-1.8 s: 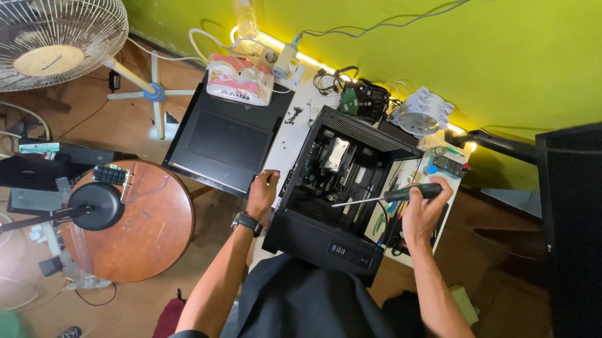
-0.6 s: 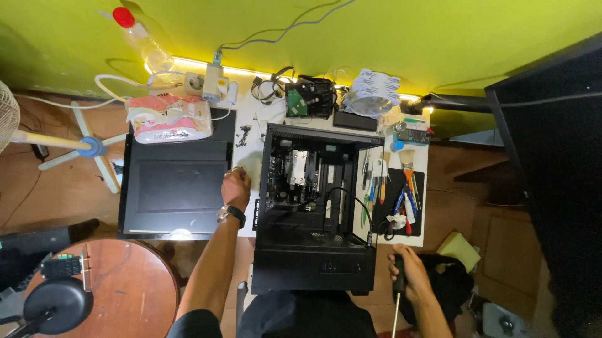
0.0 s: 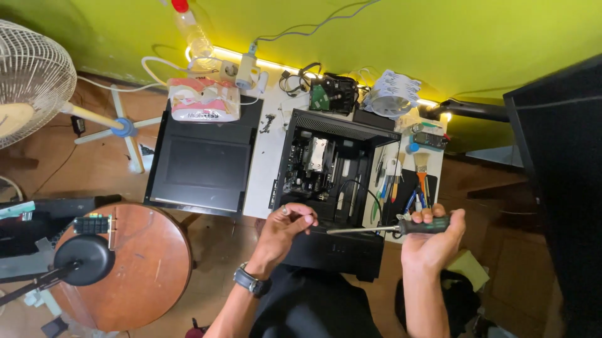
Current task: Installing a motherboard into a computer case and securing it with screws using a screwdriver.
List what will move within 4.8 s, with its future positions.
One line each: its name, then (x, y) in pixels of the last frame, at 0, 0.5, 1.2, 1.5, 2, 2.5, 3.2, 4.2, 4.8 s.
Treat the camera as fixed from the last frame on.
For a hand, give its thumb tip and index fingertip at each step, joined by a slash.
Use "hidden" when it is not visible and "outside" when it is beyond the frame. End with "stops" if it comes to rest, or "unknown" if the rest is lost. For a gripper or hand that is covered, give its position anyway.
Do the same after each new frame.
black and green screwdriver: (400, 227) (414, 230) (406, 206) (399, 201) (387, 200) (315, 193) (292, 187) (294, 188) (284, 185)
small metal screw: (311, 221) (334, 228) (324, 211) (320, 211) (331, 207) hidden hidden hidden hidden
left hand: (313, 218)/(311, 211) (332, 232)/(329, 225) (325, 219)/(320, 213) (322, 219)/(318, 209) (282, 221)/(258, 214) (274, 232)/(262, 228) (275, 233)/(266, 220) stops
right hand: (466, 207)/(455, 215) (496, 214)/(484, 220) (426, 197)/(478, 185) (405, 199)/(465, 176) (387, 200)/(431, 182) (311, 196)/(324, 183) (286, 191)/(290, 180) (287, 192)/(290, 180) (280, 192)/(278, 182)

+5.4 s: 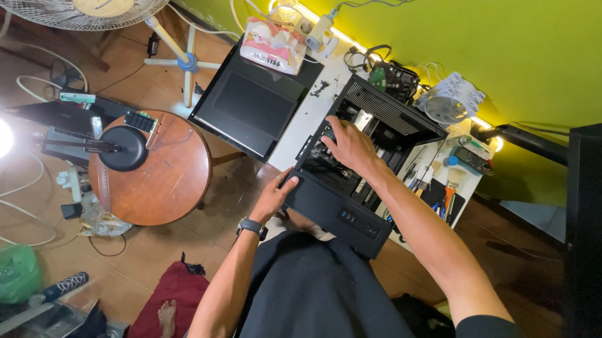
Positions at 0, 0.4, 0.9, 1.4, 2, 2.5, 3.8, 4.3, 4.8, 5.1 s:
right hand: (328, 137)/(331, 119) (328, 141)/(328, 121) (327, 144)/(324, 125) (326, 141)/(329, 123) (328, 143)/(330, 124) (330, 139)/(333, 126) (325, 145)/(328, 126) (324, 135)/(328, 132) (325, 145)/(319, 129) (326, 143)/(321, 130)

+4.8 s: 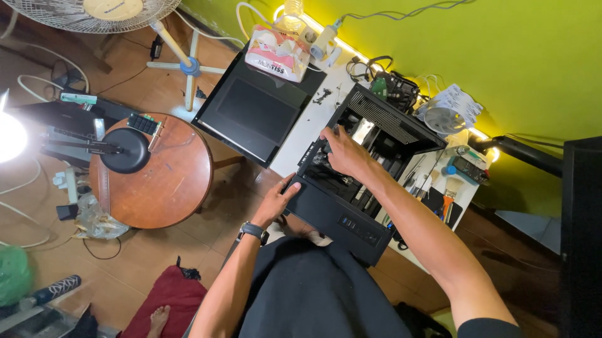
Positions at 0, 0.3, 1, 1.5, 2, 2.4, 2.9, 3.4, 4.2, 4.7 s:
right hand: (329, 152)/(324, 136) (330, 150)/(325, 138) (328, 148)/(331, 138) (330, 155)/(329, 140) (328, 150)/(330, 140) (336, 151)/(334, 139) (330, 158)/(331, 145) (331, 153)/(343, 146) (326, 159)/(330, 148) (332, 156)/(338, 148)

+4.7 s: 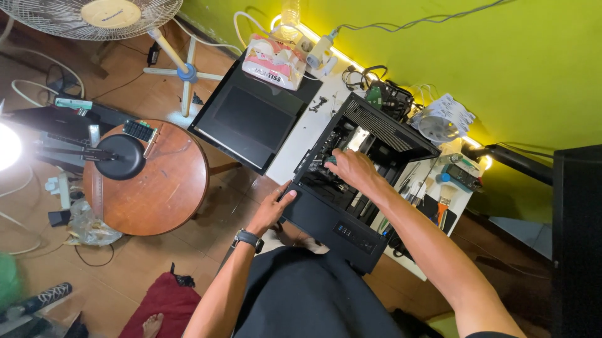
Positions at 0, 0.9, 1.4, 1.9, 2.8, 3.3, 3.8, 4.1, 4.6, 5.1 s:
black and green screwdriver: (330, 161) (381, 159) (418, 208) (412, 239) (467, 200) (492, 201) (505, 207) (494, 204) (485, 199) (439, 163)
small metal screw: hidden hidden hidden hidden (376, 194) (397, 194) (403, 197) (400, 193) (426, 179) hidden
left hand: (296, 192)/(291, 182) (289, 175)/(290, 179) (308, 146)/(309, 139) (307, 141)/(307, 141) (377, 195)/(374, 189) (397, 198)/(393, 194) (404, 202)/(399, 197) (403, 200)/(398, 191) (400, 194)/(401, 174) (359, 211)/(349, 209)
right hand: (330, 163)/(336, 155) (396, 134)/(400, 122) (439, 181)/(439, 174) (442, 214)/(441, 207) (494, 198)/(541, 193) (518, 198)/(566, 194) (525, 203)/(579, 202) (517, 209)/(564, 197) (495, 206)/(543, 204) (436, 164)/(459, 156)

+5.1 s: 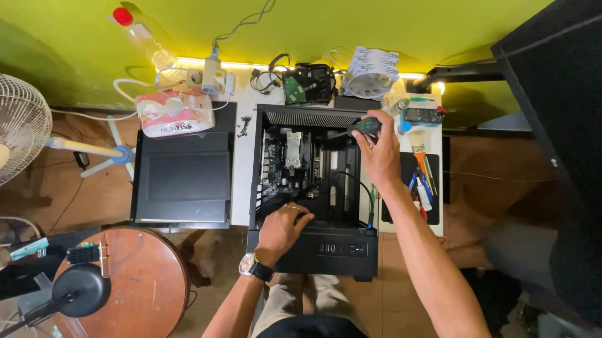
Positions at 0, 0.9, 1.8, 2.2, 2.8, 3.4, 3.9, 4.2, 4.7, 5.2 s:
black and green screwdriver: (357, 129) (343, 132) (337, 127) (334, 129) (339, 134) (345, 127) (337, 132) (337, 133) (333, 133) (344, 134)
right hand: (356, 131)/(371, 112) (342, 134)/(354, 119) (345, 135)/(344, 110) (336, 132)/(334, 113) (343, 137)/(348, 124) (342, 130)/(348, 121) (338, 136)/(346, 120) (337, 137)/(344, 118) (338, 134)/(341, 127) (350, 138)/(353, 125)

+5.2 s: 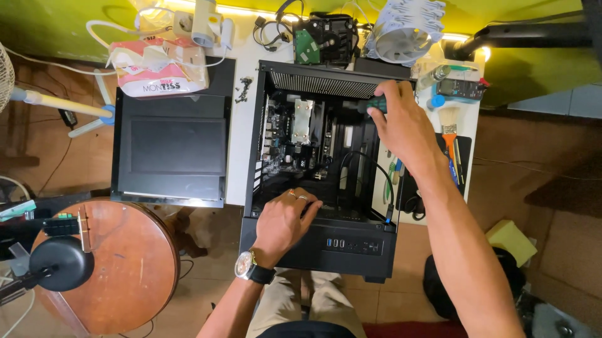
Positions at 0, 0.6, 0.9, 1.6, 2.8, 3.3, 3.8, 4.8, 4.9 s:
black and green screwdriver: (369, 105) (370, 106) (369, 108) (355, 110) (360, 103) (362, 104) (347, 107) stops
right hand: (375, 111)/(381, 94) (374, 111)/(384, 94) (367, 115)/(380, 92) (360, 118)/(365, 101) (355, 102)/(367, 88) (358, 107)/(370, 88) (349, 113)/(351, 88) (355, 109)/(353, 94) (351, 110)/(350, 93)

